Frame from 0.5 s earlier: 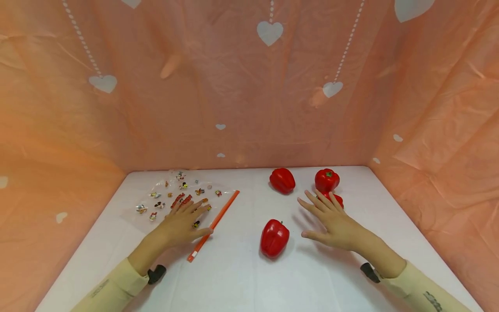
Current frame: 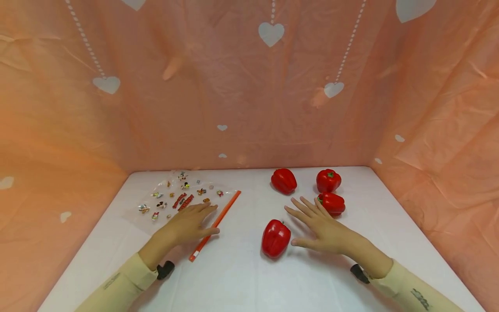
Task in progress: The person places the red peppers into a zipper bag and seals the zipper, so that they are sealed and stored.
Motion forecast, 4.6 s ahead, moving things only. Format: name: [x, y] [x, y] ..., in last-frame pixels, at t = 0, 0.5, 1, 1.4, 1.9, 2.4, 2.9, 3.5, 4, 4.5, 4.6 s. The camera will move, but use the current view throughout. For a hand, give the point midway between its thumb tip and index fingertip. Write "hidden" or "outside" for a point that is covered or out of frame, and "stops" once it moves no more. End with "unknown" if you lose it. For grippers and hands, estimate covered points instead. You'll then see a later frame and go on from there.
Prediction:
clear printed zipper bag with orange zipper: [184, 211] [184, 211] [184, 211] [184, 211] [184, 211] [187, 209] [191, 207] [195, 205] stops
red bell pepper: [275, 238] [275, 238] [275, 240] [275, 243] [275, 245] [269, 241] [262, 226] [252, 209] [245, 200] stops
left hand: [214, 220] [215, 221] [213, 220] [211, 224] [208, 225] [211, 221] [216, 215] [220, 213] stops
right hand: [286, 226] [277, 232] [276, 237] [279, 239] [280, 242] [274, 238] [266, 226] [257, 209] [250, 201] stops

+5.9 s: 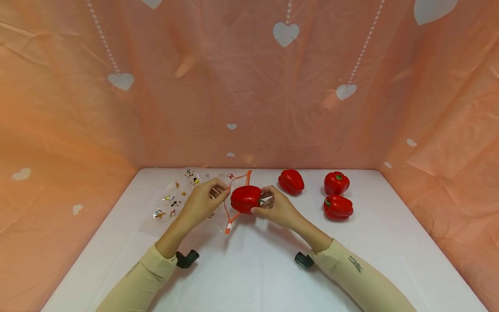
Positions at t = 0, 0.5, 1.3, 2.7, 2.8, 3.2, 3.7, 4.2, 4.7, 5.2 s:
red bell pepper: [246, 199] [241, 198] [236, 196] [230, 206] stops
right hand: [253, 202] [245, 199] [238, 197] [280, 207] [285, 207] [305, 204] [326, 200] [334, 203] [338, 208] [340, 211]

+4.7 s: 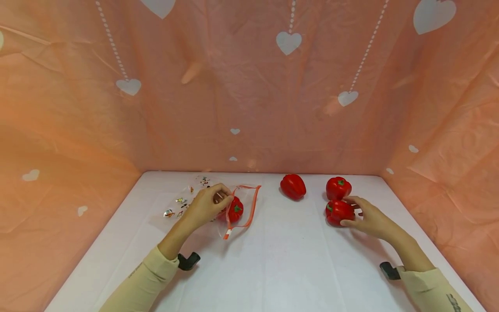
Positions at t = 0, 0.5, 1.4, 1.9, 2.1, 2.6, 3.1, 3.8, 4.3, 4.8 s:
red bell pepper: [340, 213] [340, 213] [327, 214] [309, 211] [303, 211] [285, 214] [269, 215] [257, 216] [252, 211] [250, 207]
right hand: [339, 212] [342, 216] [329, 216] [312, 213] [306, 213] [288, 216] [272, 218] [260, 217] [254, 212] [253, 207]

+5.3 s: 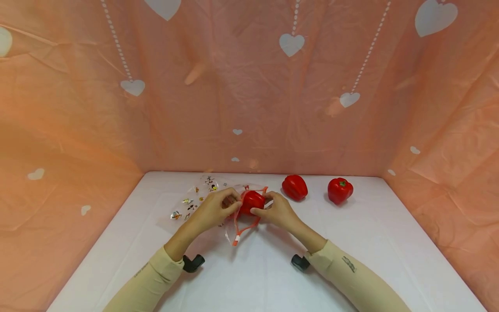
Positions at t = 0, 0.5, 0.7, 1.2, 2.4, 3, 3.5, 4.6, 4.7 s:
red bell pepper: [251, 204] [250, 202] [248, 200] [238, 197] [241, 203] stops
right hand: [254, 204] [251, 204] [249, 204] [247, 205] [274, 193] [289, 182] [296, 181] [298, 193] [297, 192]

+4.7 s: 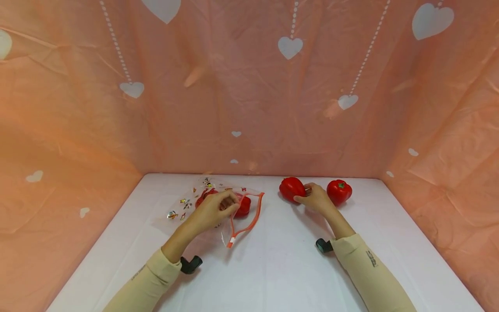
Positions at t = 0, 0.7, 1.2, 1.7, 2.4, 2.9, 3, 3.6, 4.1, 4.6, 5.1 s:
red bell pepper: [292, 190] [281, 195] [275, 208] [263, 216] [252, 216] [247, 219] [246, 219] [242, 216] [239, 217] [231, 219] [230, 221]
right hand: [296, 193] [286, 198] [280, 211] [268, 219] [258, 218] [254, 219] [253, 219] [246, 214] [243, 215] [239, 222] [247, 220]

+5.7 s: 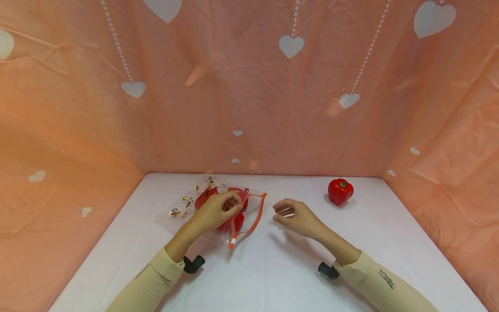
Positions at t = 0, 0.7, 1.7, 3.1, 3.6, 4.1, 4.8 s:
red bell pepper: [341, 192] [341, 192] [341, 192] [336, 191] [322, 194] [307, 197] [286, 206]
right hand: [271, 214] [300, 203] [334, 184] [335, 186] [319, 189] [307, 195] [287, 204]

